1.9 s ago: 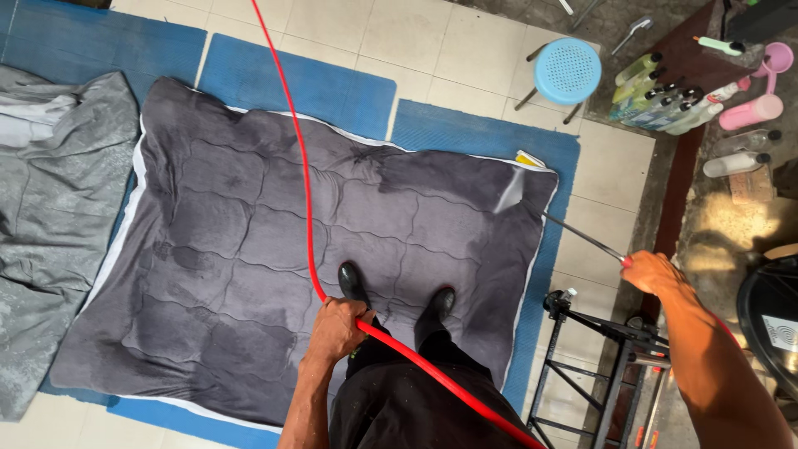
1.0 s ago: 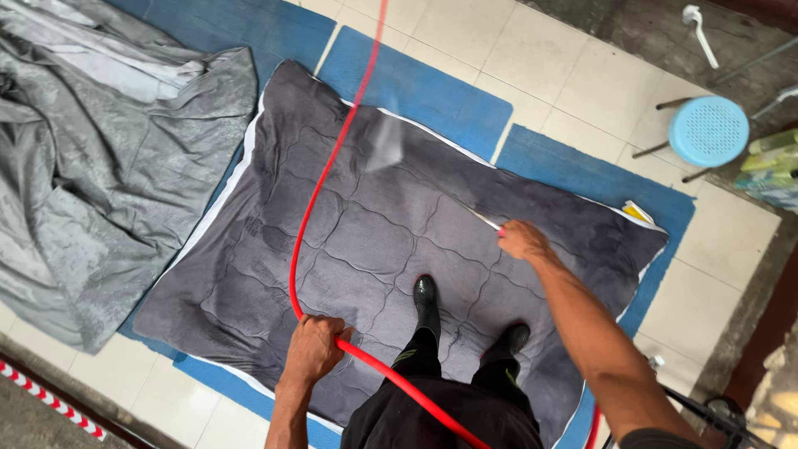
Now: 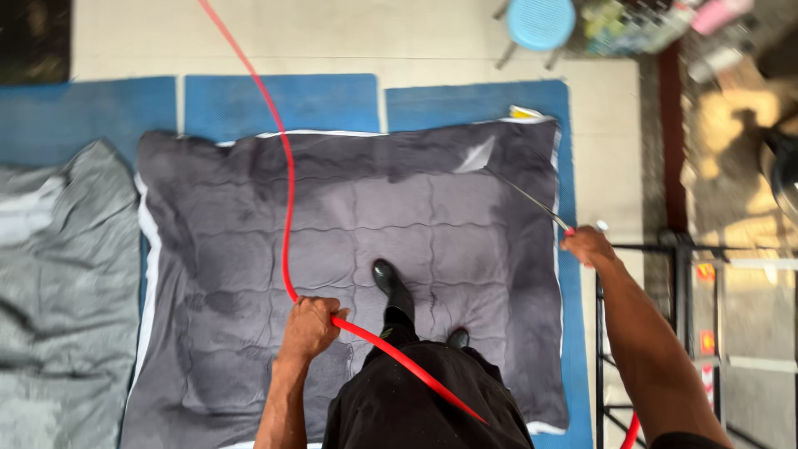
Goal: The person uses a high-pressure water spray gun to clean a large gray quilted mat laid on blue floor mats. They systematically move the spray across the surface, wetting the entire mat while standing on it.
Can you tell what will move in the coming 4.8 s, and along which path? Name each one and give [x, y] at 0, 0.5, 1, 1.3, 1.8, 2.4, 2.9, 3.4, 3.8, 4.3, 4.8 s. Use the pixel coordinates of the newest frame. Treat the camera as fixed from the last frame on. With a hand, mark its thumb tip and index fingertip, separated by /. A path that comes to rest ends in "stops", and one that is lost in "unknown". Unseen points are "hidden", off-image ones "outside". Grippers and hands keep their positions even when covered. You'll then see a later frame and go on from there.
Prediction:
metal spray gun wand: [542, 208] outside outside [566, 329] [565, 286] [593, 355] [628, 220] [655, 204] [681, 194] [676, 146] [679, 142]
red hose: [334, 321] [415, 360] [430, 373] [409, 344] [391, 268] [426, 203] [428, 182] [468, 157] [509, 139] [531, 149] [533, 165]
left hand: [344, 311]/[332, 323] [426, 356]/[410, 359] [440, 371]/[423, 372] [422, 338]/[403, 343] [405, 265]/[383, 268] [438, 206]/[418, 198] [442, 182]/[420, 181] [481, 156]/[460, 155] [520, 138]/[502, 138] [540, 147]/[526, 150] [545, 158]/[529, 164]
right hand: [560, 244]/[568, 249] outside outside [574, 376]/[578, 379] [569, 326]/[573, 332] [585, 402]/[585, 414] [622, 263]/[625, 273] [654, 243]/[661, 255] [687, 227]/[692, 237] [684, 185]/[690, 194] [688, 186]/[694, 197]

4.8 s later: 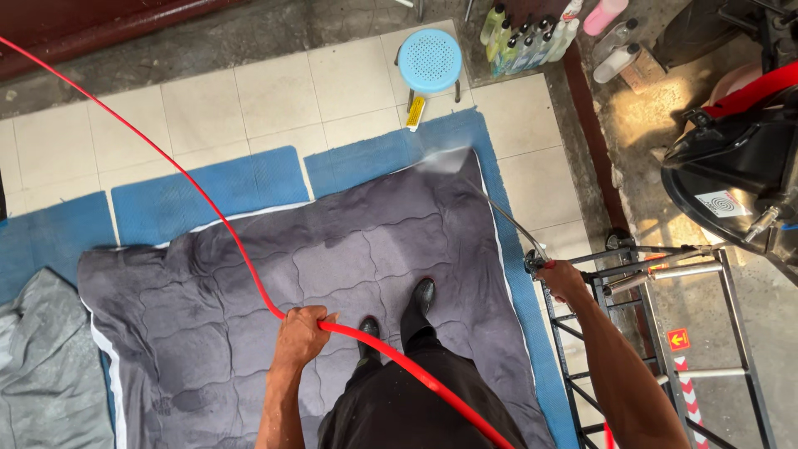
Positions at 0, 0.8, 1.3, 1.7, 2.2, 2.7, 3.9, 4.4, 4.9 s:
metal spray gun wand: [519, 228] [519, 249] [416, 229] [488, 189] [317, 243] [189, 308] outside outside outside
red hose: [322, 324] [317, 342] [306, 360] [296, 366] [204, 448] outside outside [270, 412] [288, 365]
left hand: [336, 313]/[317, 325] [329, 332]/[311, 345] [315, 348]/[298, 364] [304, 354]/[295, 367] [208, 437]/outside outside outside [268, 422]/[254, 414] [286, 371]/[275, 360]
right hand: [536, 274]/[545, 284] [544, 284]/[553, 291] [455, 245]/[455, 242] [518, 199]/[515, 190] [351, 248]/[357, 242] [219, 315]/[228, 305] outside outside outside

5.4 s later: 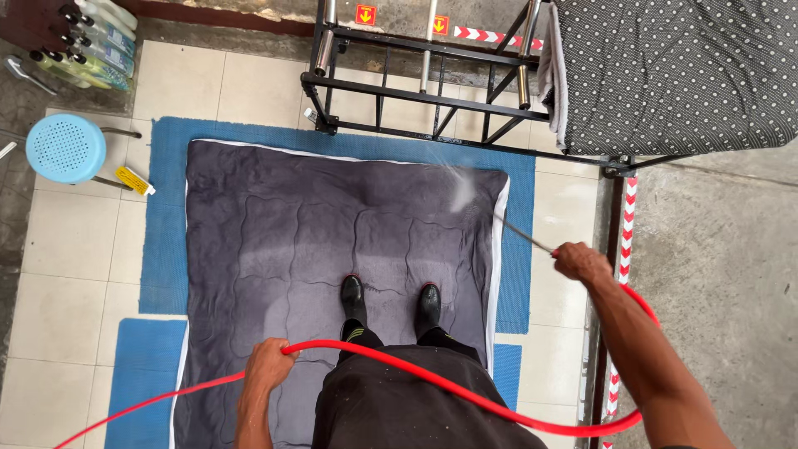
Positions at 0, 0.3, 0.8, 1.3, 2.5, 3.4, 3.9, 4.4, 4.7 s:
metal spray gun wand: [526, 237] [529, 221] [395, 186] [283, 169] [576, 261] [615, 317] [640, 297] [607, 414] [616, 296]
red hose: [294, 348] [291, 352] [289, 391] [274, 441] [382, 446] outside outside outside outside
left hand: [300, 351]/[286, 363] [299, 353]/[286, 364] [296, 386]/[282, 406] [279, 424]/outside [390, 434]/outside outside outside outside outside
right hand: [557, 258]/[559, 263] [561, 236]/[564, 243] [444, 197]/[448, 197] [329, 173]/[338, 168] [620, 281]/[632, 284] [673, 336]/[686, 335] [681, 284]/[682, 280] [639, 364]/[632, 357] [647, 276]/[641, 269]

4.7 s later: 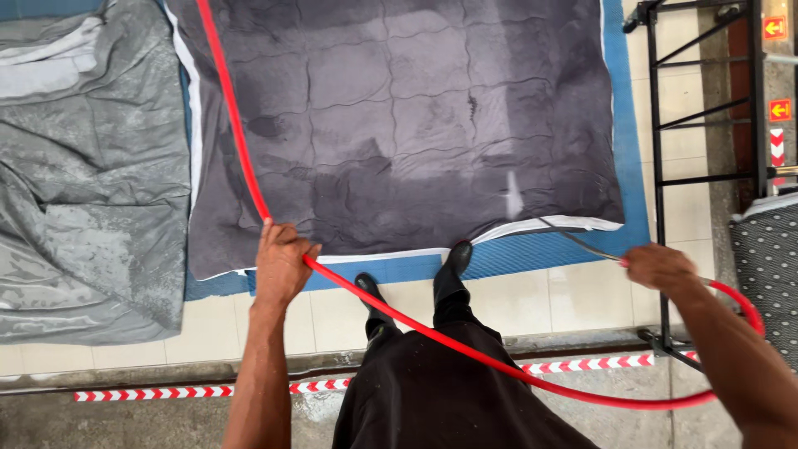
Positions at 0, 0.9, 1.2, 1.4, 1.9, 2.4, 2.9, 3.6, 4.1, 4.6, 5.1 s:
metal spray gun wand: [590, 248] [317, 246] [279, 240] [220, 250] [168, 251] [129, 242] [160, 217] [136, 145] [117, 257] [70, 254] [43, 198]
red hose: [309, 262] [92, 325] [60, 335] [18, 336] outside outside outside outside outside outside outside
left hand: [318, 247]/[308, 249] [96, 306]/[88, 305] [66, 318]/[58, 321] [21, 318]/[13, 323] outside outside outside outside outside outside outside
right hand: [627, 268]/[627, 269] [364, 253]/[369, 251] [322, 250]/[327, 246] [270, 255]/[279, 255] [207, 275]/[211, 274] [165, 276]/[169, 274] [177, 260]/[183, 261] [148, 194]/[153, 199] [107, 273]/[115, 284] [74, 297]/[83, 303] [40, 241]/[45, 249]

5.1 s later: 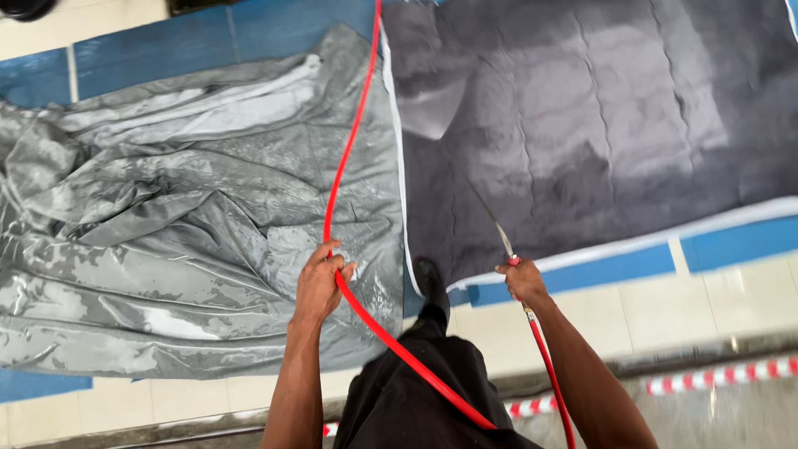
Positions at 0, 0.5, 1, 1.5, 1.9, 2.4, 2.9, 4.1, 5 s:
metal spray gun wand: [496, 224] [477, 340] [451, 343] [456, 347] [453, 341] [428, 381] [446, 270] [471, 299] [473, 278]
red hose: [339, 277] [332, 276] [308, 265] [283, 238] [283, 237] [286, 235] [262, 198] [330, 167] [337, 150]
left hand: [353, 266]/[338, 276] [348, 266]/[332, 272] [324, 260]/[308, 264] [298, 236]/[281, 239] [297, 233]/[281, 235] [303, 230]/[286, 232] [281, 193]/[262, 196] [348, 166]/[329, 167] [354, 145]/[339, 148]
right hand: [498, 268]/[504, 275] [481, 399]/[488, 413] [440, 410]/[443, 424] [436, 418]/[440, 437] [424, 416]/[425, 438] outside [428, 310]/[425, 318] [452, 323]/[452, 336] [462, 314]/[468, 316]

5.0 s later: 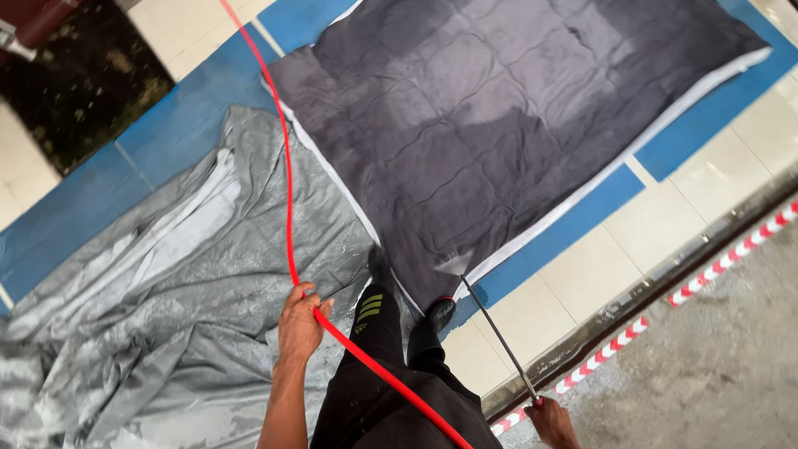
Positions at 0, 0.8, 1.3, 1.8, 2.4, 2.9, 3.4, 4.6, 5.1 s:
metal spray gun wand: [506, 348] [372, 147] [426, 261] [365, 102] [493, 233] [405, 101] [498, 128] [295, 96] [286, 109]
red hose: [318, 314] [206, 249] [240, 200] [187, 185] [250, 163] [225, 165] [263, 148] [168, 178] [138, 182]
left hand: [332, 300]/[318, 310] [217, 232]/[205, 246] [248, 193]/[237, 198] [202, 177]/[186, 185] [260, 161]/[249, 163] [238, 160]/[221, 165] [273, 145]/[261, 148] [171, 168]/[167, 181] [139, 171]/[136, 186]
right hand: [516, 394]/[522, 392] [389, 191]/[400, 194] [422, 285]/[431, 294] [384, 148]/[389, 155] [498, 265]/[503, 277] [424, 128]/[429, 134] [513, 145]/[515, 151] [323, 117]/[333, 118] [303, 128]/[313, 128]

